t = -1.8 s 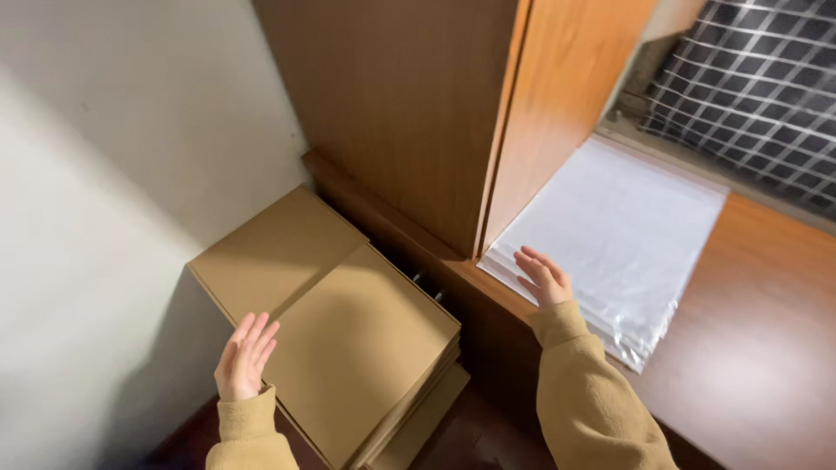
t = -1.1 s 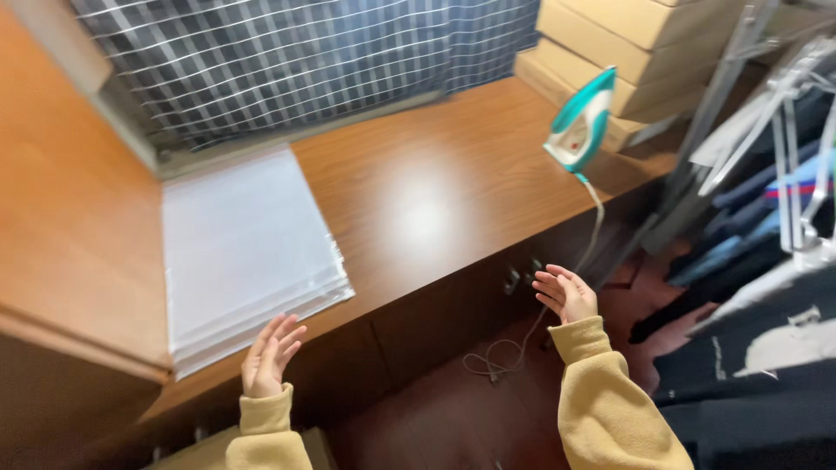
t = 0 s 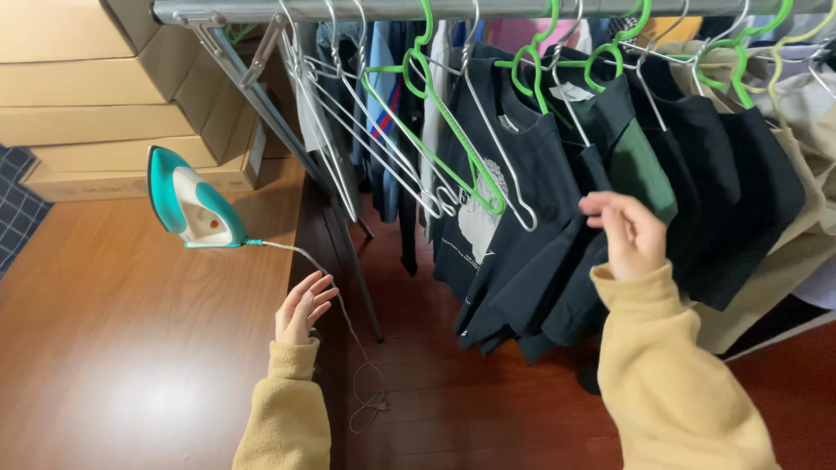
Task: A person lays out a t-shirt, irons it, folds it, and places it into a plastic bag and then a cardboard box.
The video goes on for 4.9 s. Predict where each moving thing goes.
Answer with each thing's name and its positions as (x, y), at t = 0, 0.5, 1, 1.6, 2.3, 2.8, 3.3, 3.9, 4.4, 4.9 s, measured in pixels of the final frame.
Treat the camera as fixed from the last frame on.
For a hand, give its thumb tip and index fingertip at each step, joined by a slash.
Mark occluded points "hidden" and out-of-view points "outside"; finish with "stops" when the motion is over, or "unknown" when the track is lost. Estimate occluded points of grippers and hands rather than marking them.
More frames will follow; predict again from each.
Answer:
black t-shirt with veiled lady print: (503, 235) (497, 217) (510, 197) (551, 305) (535, 426) outside (394, 459) (379, 425) (391, 436) outside
green plastic hanger: (526, 73) (527, 73) (547, 53) (610, 174) (531, 334) (466, 377) (370, 367) (337, 374) (328, 394) (357, 412)
left hand: (310, 293)/(318, 272) (321, 270)/(329, 249) (318, 281)/(326, 260) (369, 295)/(379, 275) (450, 361)/(434, 353) (418, 400)/(402, 389) (343, 407)/(324, 406) (307, 422)/(296, 424) (307, 452)/(298, 442) (325, 452)/(315, 433)
right hand: (605, 206)/(590, 197) (522, 181)/(527, 156) (547, 160)/(552, 132) (634, 285)/(625, 267) (619, 366)/(609, 370) (547, 383)/(558, 389) (414, 345)/(435, 314) (450, 307)/(440, 285) (467, 297)/(457, 284) (523, 292)/(486, 289)

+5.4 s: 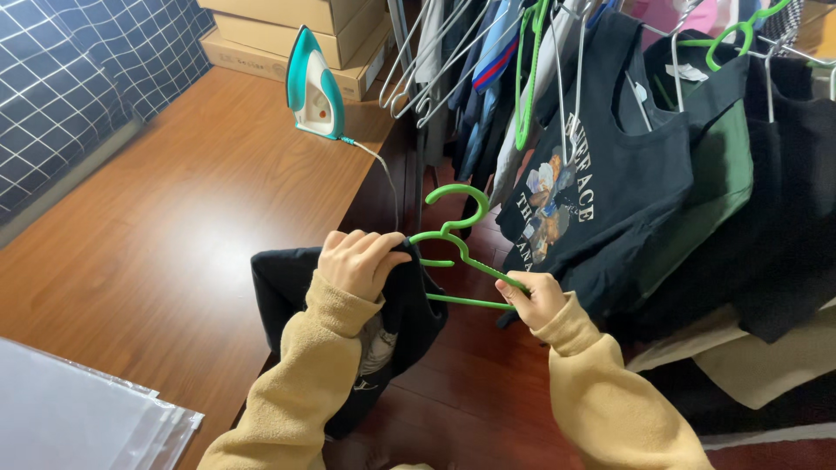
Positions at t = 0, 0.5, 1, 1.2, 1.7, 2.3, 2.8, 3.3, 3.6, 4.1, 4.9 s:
black t-shirt with veiled lady print: (381, 333) (363, 304) (346, 316) (349, 317) (419, 299) (413, 289) (417, 304) (414, 330) (386, 339) (333, 314) (214, 330)
green plastic hanger: (441, 255) (453, 234) (523, 265) (548, 267) (642, 99) (635, 44) (637, 60) stops
left hand: (415, 254)/(400, 241) (282, 253)/(253, 237) (280, 220)/(280, 235) (333, 218)/(333, 230) (392, 211)/(391, 221) (409, 229)/(404, 236) (431, 237)/(423, 243) (407, 250)/(411, 245) (364, 223)/(366, 227) (315, 205)/(317, 211) (93, 267)/(68, 244)
right hand: (496, 281)/(513, 307) (505, 260)/(518, 291) (588, 309)/(594, 331) (608, 334)/(599, 336) (649, 182)/(651, 156) (635, 128)/(650, 103) (471, 278)/(491, 208) (406, 304)/(407, 283) (452, 263)/(439, 270) (350, 315)/(368, 334) (268, 183)/(254, 189)

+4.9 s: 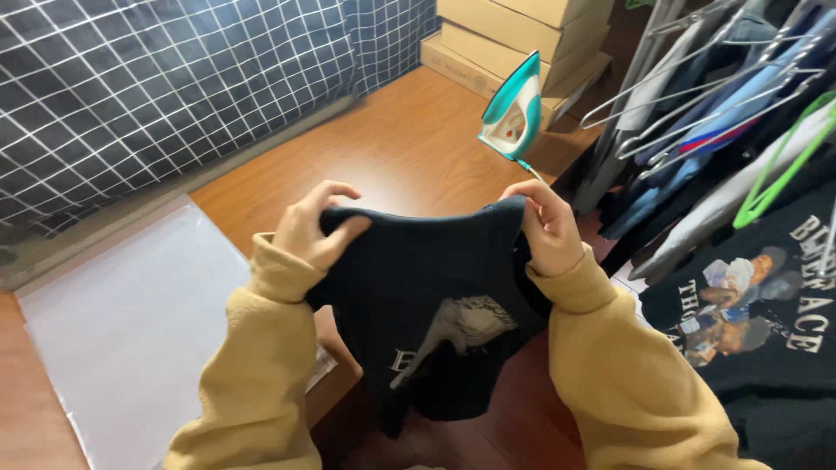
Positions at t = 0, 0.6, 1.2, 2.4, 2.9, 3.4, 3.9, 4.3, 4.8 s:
black t-shirt with veiled lady print: (428, 307) (460, 299) (477, 376) (445, 469) (458, 433) (479, 434) (457, 431) (433, 391) (451, 335)
left hand: (367, 218)/(357, 193) (436, 194)/(433, 201) (308, 319)/(297, 344) (204, 466)/outside (233, 465)/outside outside outside (264, 460)/outside (250, 393)/(238, 403)
right hand: (519, 195)/(502, 195) (480, 298)/(463, 249) (552, 327)/(560, 321) (540, 282)/(539, 332) (548, 291)/(538, 292) (565, 233)/(600, 250) (556, 237)/(553, 233) (528, 220)/(523, 219) (521, 156)/(524, 161)

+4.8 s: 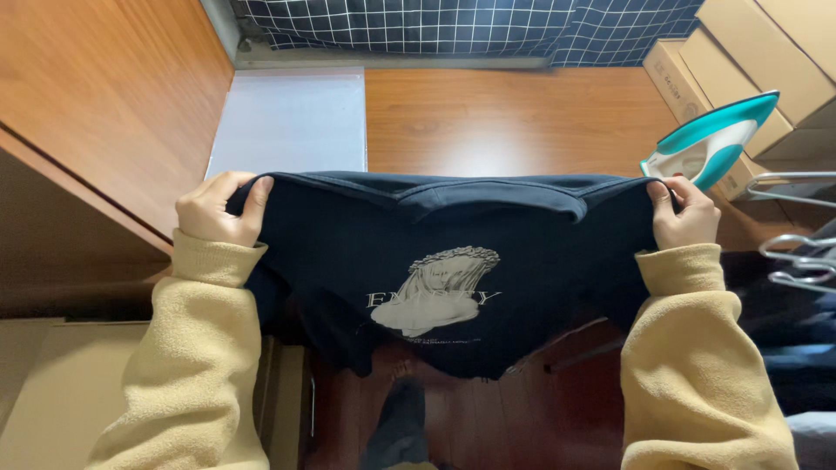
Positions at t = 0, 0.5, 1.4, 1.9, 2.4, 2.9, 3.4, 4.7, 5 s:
black t-shirt with veiled lady print: (444, 277) (452, 195) (450, 197) (464, 182) (466, 168) (466, 168) (466, 171) stops
left hand: (267, 179)/(260, 184) (327, 81)/(318, 96) (422, 153)/(407, 136) (438, 130)/(426, 114) (444, 112)/(430, 96) (440, 107)/(427, 92) (439, 125)/(427, 109) (397, 134)/(391, 124) (314, 132)/(292, 126)
right hand: (653, 182)/(654, 192) (578, 82)/(596, 94) (504, 162)/(518, 148) (513, 133)/(528, 122) (513, 109)/(527, 100) (529, 105)/(534, 109) (603, 104)/(627, 125) (573, 119)/(587, 116) (518, 130)/(528, 119)

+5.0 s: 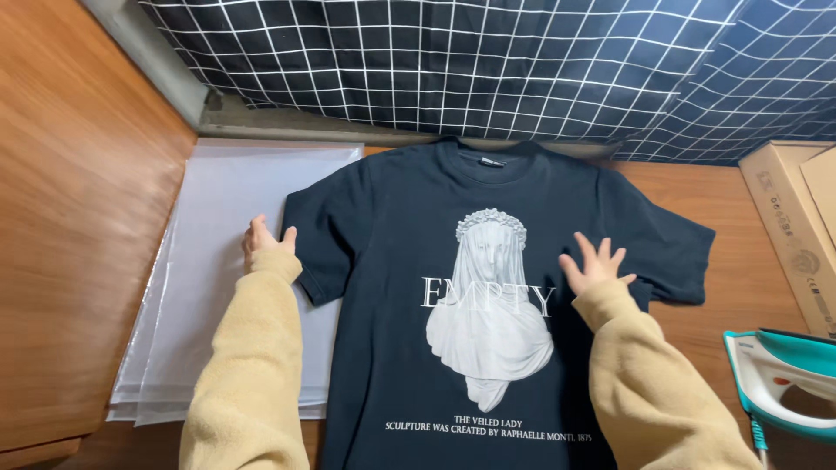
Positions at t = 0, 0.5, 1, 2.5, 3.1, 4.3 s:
teal and white iron: (786, 379) (786, 379) (786, 379) (786, 379) (786, 379) (819, 370)
left hand: (291, 229)/(264, 218) (308, 208)/(292, 200) (295, 204)/(278, 191) (401, 240)/(377, 214) (427, 269)/(404, 231) (457, 313)/(436, 278)
right hand: (563, 256)/(578, 235) (526, 269)/(544, 247) (526, 271)/(544, 248) (621, 263)/(638, 248) (628, 262)/(650, 242) (772, 382)/(808, 395)

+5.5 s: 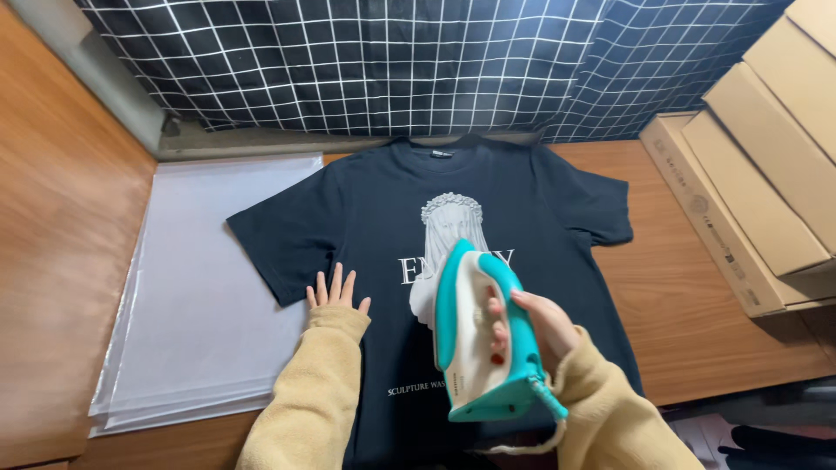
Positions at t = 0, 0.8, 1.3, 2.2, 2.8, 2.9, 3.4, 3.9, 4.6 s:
teal and white iron: (486, 333) (387, 267) (385, 219) (400, 241) (388, 215) (387, 208) (389, 198) (406, 237) (400, 198)
left hand: (365, 301)/(351, 275) (351, 302)/(342, 271) (351, 304)/(342, 274) (349, 274)/(341, 276) (358, 271)/(352, 246) stops
right hand: (506, 293)/(491, 296) (374, 235)/(377, 248) (370, 182)/(376, 198) (386, 218)/(396, 228) (381, 188)/(397, 194) (379, 179)/(394, 188) (381, 169)/(397, 180) (401, 214)/(414, 219) (397, 172)/(410, 184)

